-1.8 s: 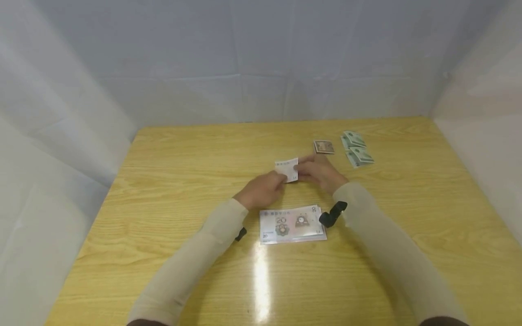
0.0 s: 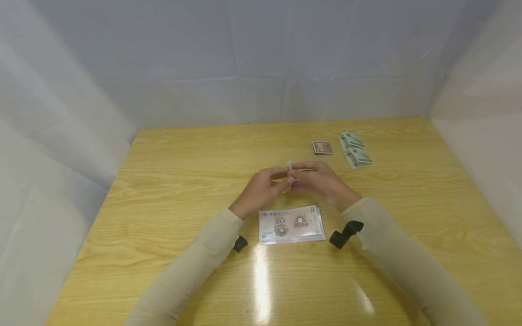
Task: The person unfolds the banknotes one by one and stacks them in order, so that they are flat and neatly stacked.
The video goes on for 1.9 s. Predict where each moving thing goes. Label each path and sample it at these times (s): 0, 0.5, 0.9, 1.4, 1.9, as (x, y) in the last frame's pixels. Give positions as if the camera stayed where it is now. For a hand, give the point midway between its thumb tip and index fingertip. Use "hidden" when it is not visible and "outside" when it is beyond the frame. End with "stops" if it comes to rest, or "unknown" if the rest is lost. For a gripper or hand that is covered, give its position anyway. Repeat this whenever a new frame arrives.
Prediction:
pink 20 banknote: (290, 172) (290, 175) (287, 181) (288, 182) (291, 184)
left hand: (286, 174) (285, 177) (283, 180) (280, 181) (276, 182)
right hand: (283, 170) (283, 171) (282, 174) (283, 176) (293, 178)

